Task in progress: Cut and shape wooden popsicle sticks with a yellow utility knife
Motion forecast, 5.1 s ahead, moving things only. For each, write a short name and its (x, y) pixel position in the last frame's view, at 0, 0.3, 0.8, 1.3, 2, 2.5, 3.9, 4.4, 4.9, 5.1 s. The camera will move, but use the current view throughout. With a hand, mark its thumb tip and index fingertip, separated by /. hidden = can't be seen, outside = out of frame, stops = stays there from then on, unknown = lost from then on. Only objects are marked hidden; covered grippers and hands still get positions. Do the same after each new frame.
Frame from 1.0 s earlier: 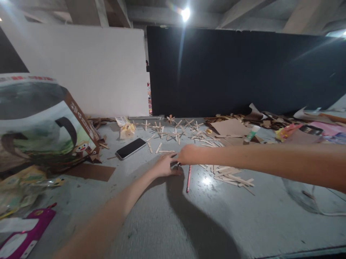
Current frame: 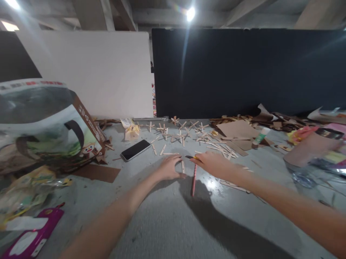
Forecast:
yellow and black utility knife: (195, 159) (204, 164) (205, 169) (212, 168) (214, 167) (209, 169) (193, 175) (190, 174) stops
wooden popsicle stick: (183, 166) (181, 166) (186, 164) (195, 177) (198, 180) (190, 181) (184, 177) stops
left hand: (186, 178)/(185, 162) (187, 178)/(184, 162) (191, 173)/(189, 158) (199, 187)/(202, 163) (201, 181)/(202, 177) (195, 180)/(191, 182) (187, 189)/(187, 174) stops
right hand: (192, 160)/(199, 166) (200, 164)/(204, 174) (201, 170)/(204, 175) (200, 166)/(200, 169) (201, 165)/(205, 173) (197, 168)/(200, 170) (195, 176)/(200, 177) (193, 174)/(198, 175) unknown

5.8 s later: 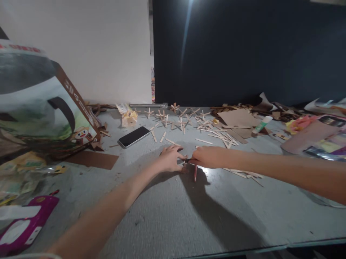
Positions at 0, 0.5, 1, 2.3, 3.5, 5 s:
yellow and black utility knife: (189, 160) (185, 159) hidden (202, 147) (209, 153) (211, 152)
wooden popsicle stick: (184, 163) hidden hidden (195, 144) (204, 148) (196, 142)
left hand: (186, 173)/(187, 161) (185, 173)/(186, 162) (185, 173)/(186, 162) (185, 136)/(187, 134) (211, 152)/(204, 135) (204, 148)/(195, 146)
right hand: (189, 161)/(197, 166) (193, 160)/(191, 161) unknown

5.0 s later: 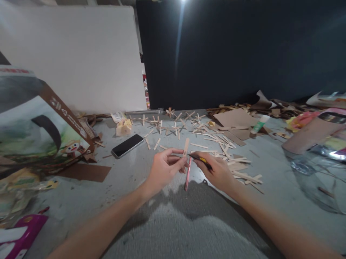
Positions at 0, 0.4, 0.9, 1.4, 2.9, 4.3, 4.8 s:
left hand: (192, 158)/(186, 155) (191, 157)/(185, 155) (191, 158)/(187, 152) (190, 157)/(189, 152) (190, 156)/(193, 151) (183, 155)/(187, 161) (185, 155)/(188, 160)

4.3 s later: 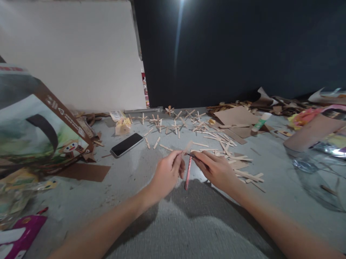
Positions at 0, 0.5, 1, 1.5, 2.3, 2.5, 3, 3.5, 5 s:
yellow and black utility knife: (200, 160) (200, 159) (200, 159) (194, 165) (188, 171) (188, 171) (185, 168) (183, 167) hidden
wooden popsicle stick: (185, 151) (185, 151) (185, 151) (180, 159) (180, 167) (180, 167) (180, 168) (180, 169) (178, 170)
red patterned pencil: (188, 173) (188, 173) (188, 173) (188, 173) (188, 173) (188, 173) (188, 173) (200, 183) (203, 192)
left hand: (183, 154)/(187, 160) (184, 154)/(188, 159) (185, 154)/(188, 159) (182, 161)/(181, 161) (181, 173)/(182, 168) (179, 174)/(183, 169) (180, 179)/(183, 169) stops
right hand: (195, 160)/(189, 156) (195, 159)/(190, 156) (194, 159)/(189, 156) (191, 165)/(187, 164) (190, 172)/(187, 173) (191, 173)/(186, 173) (190, 171)/(187, 171) (191, 167)/(187, 170) unknown

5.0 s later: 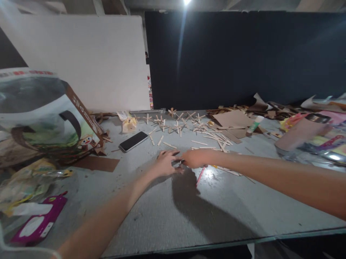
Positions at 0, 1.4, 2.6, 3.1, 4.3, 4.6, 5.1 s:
yellow and black utility knife: hidden (189, 154) (185, 164) (183, 164) (190, 161) (190, 155) (189, 159)
wooden popsicle stick: (180, 165) (179, 160) (181, 160) (180, 159) (175, 149) (173, 148) (176, 149)
left hand: (182, 172)/(183, 163) (185, 172)/(179, 158) (183, 170)/(180, 155) (183, 170)/(181, 153) (182, 153)/(179, 153) (181, 151)/(173, 151) (182, 154)/(175, 156)

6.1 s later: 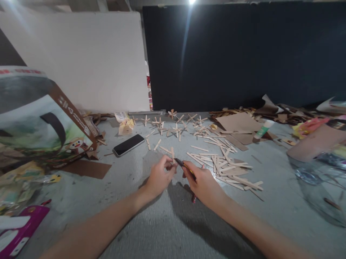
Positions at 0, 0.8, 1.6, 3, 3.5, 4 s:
yellow and black utility knife: (187, 169) (188, 169) (189, 176) (189, 180) (191, 180) (189, 175)

